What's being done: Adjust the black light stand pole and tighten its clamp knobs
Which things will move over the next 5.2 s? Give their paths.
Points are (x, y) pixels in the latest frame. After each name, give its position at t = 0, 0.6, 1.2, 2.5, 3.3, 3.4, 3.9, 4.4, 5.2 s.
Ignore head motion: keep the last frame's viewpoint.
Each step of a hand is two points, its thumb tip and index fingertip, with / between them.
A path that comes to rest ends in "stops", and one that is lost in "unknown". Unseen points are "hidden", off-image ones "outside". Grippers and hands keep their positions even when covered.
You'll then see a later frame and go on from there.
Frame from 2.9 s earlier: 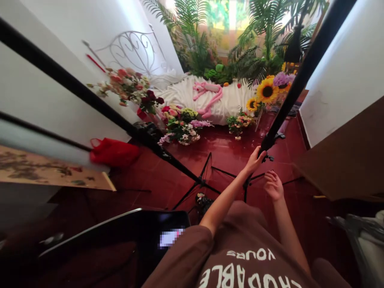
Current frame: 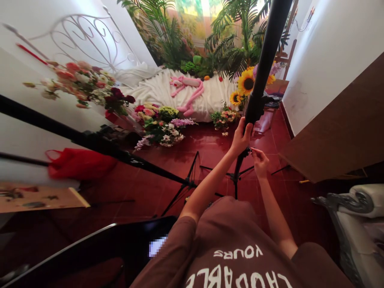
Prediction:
black light stand pole: (254, 110) (254, 111) (255, 110) (243, 149) stops
black light stand pole: (108, 147) (108, 147) (108, 147) (108, 147) (106, 140) (109, 140) (107, 138) (106, 139) (77, 123)
left hand: (251, 124)/(254, 123) (248, 127)/(254, 129) (243, 140)/(249, 143) (103, 158)/(115, 153) (98, 157)/(116, 153) (99, 157)/(116, 153) (101, 156)/(116, 153) (103, 156)/(115, 152) (69, 141)/(85, 139)
right hand: (253, 152)/(252, 149) (253, 152)/(252, 147) (254, 152)/(252, 152) (193, 186)/(196, 187) (116, 160)/(135, 167) (116, 160)/(135, 167) (112, 164)/(129, 168) (126, 169)/(135, 167) (121, 168)/(139, 168)

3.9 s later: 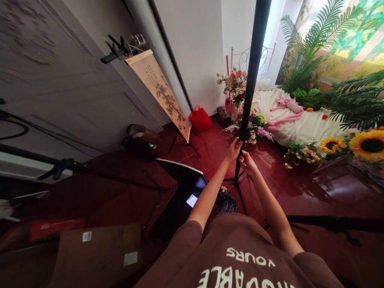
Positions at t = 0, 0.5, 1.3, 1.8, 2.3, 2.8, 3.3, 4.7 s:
black light stand pole: (339, 223) (339, 223) (339, 223) (339, 223) (339, 223) (339, 223) (339, 223) outside
black light stand pole: (244, 130) (243, 130) (245, 116) (246, 111) (246, 112) (247, 111) (245, 122) (245, 122)
left hand: (242, 141)/(243, 142) (242, 142)/(244, 141) (245, 128)/(245, 129) (245, 123)/(247, 124) (246, 122)/(248, 126) (245, 131)/(247, 129) (253, 189)/(251, 185) (357, 226)/(355, 225)
right hand: (242, 149)/(244, 157) (242, 155)/(246, 158) (241, 154)/(246, 160) (245, 152)/(244, 157) (242, 154)/(248, 154) (262, 169)/(265, 168) (288, 212)/(289, 212) (360, 236)/(354, 241)

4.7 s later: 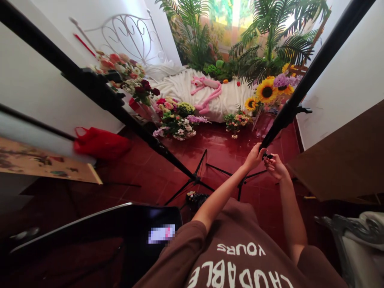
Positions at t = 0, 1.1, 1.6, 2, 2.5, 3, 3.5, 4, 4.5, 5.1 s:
black light stand pole: (279, 124) (284, 118) (276, 128) (273, 134) (271, 135) (272, 135) (271, 135) (270, 137) (268, 142) (268, 142)
left hand: (265, 148)/(266, 149) (265, 149)/(265, 149) (268, 153)/(264, 144) (266, 152)/(264, 143) (266, 151)/(265, 146) (267, 151)/(265, 146) (267, 151)/(265, 147) (266, 151)/(264, 148) (240, 173)/(239, 175) (145, 149)/(152, 148)
right hand: (270, 153)/(269, 159) (276, 124)/(297, 109) (263, 130)/(266, 133) (260, 137)/(263, 136) (268, 156)/(273, 148) (270, 154)/(270, 152) (270, 150)/(267, 151) (268, 154)/(268, 152) (260, 169)/(262, 169) (232, 169)/(232, 167)

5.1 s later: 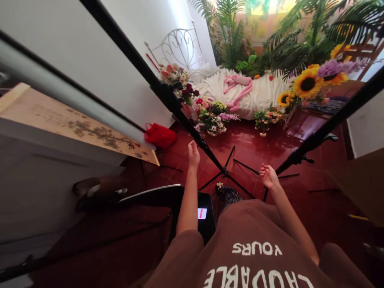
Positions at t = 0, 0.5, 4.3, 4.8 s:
black light stand pole: (177, 110) (176, 107) (190, 132) (192, 128)
left hand: (192, 142)/(196, 141) (188, 133)/(198, 134) (202, 154)/(204, 150) (257, 160)/(260, 158)
right hand: (263, 167)/(264, 165) (216, 149)/(214, 151) (226, 161)/(226, 161) (276, 168)/(276, 168)

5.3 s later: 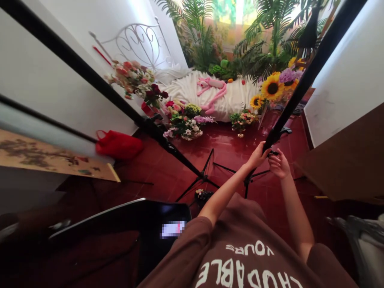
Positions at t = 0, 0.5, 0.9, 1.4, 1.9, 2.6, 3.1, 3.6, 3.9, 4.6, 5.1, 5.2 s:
black light stand pole: (275, 134) (275, 133) (274, 133) (281, 123) (285, 112) (285, 112) (281, 118) (259, 149) stops
left hand: (271, 149)/(269, 143) (271, 149)/(269, 145) (270, 149)/(269, 144) (276, 139)/(273, 132) (280, 130)/(280, 122) (275, 135)/(276, 139) (260, 154)/(261, 149) (176, 152)/(184, 154) (156, 139)/(159, 138) (156, 139)/(164, 138) stops
right hand: (277, 150)/(278, 158) (274, 152)/(274, 157) (274, 154)/(273, 152) (277, 153)/(277, 152) (277, 149)/(276, 148) (275, 151)/(280, 146) (274, 160)/(276, 160) (246, 163)/(249, 164) (226, 161)/(228, 162) (165, 145)/(176, 152) (161, 149)/(173, 150) (164, 152)/(173, 149)

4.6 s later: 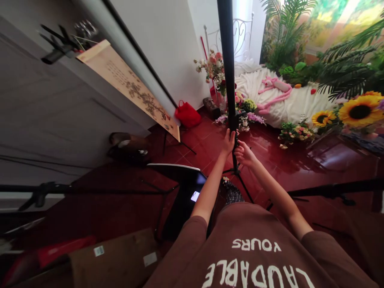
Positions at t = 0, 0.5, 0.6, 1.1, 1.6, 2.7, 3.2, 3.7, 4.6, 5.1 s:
black light stand pole: (339, 190) (339, 190) (339, 190) (339, 190) (339, 190) (339, 190) (339, 190) (339, 190) (339, 190) outside
black light stand pole: (232, 120) (232, 120) (232, 120) (232, 120) (231, 112) (231, 97) (231, 96) (231, 97) (237, 111) (237, 111)
left hand: (233, 132)/(236, 131) (233, 131)/(236, 132) (233, 131)/(236, 132) (236, 134)/(234, 132) (235, 124)/(234, 122) (231, 111)/(235, 111) (235, 128)/(235, 128) (233, 142)/(230, 135) (334, 187)/(336, 183) (350, 190)/(345, 189)
right hand: (238, 140)/(244, 149) (234, 141)/(241, 146) (234, 145)/(242, 145) (235, 145)/(241, 146) (235, 145)/(241, 146) (236, 143)/(242, 148) (235, 142)/(242, 148) (259, 165)/(265, 169) (347, 210)/(354, 217) (353, 200)/(358, 211)

